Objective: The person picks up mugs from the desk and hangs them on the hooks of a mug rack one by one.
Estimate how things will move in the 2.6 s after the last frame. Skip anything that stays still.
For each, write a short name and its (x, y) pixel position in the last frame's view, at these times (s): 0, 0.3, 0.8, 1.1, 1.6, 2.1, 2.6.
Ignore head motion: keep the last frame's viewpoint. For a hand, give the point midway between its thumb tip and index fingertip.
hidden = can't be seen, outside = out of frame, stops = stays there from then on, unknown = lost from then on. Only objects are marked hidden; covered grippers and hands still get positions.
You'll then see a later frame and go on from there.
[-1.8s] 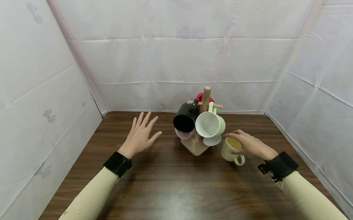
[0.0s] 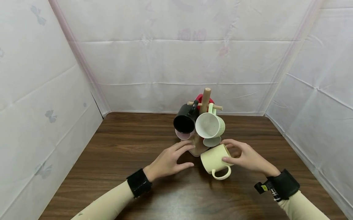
pale yellow mug: (216, 159) (207, 158) (200, 159) (199, 158) (196, 156) (196, 155) (197, 153)
left hand: (189, 157) (192, 159) (192, 161) (191, 160) (188, 157) (187, 152) (187, 148)
right hand: (218, 152) (211, 150) (204, 151) (204, 150) (205, 156) (202, 154) (203, 151)

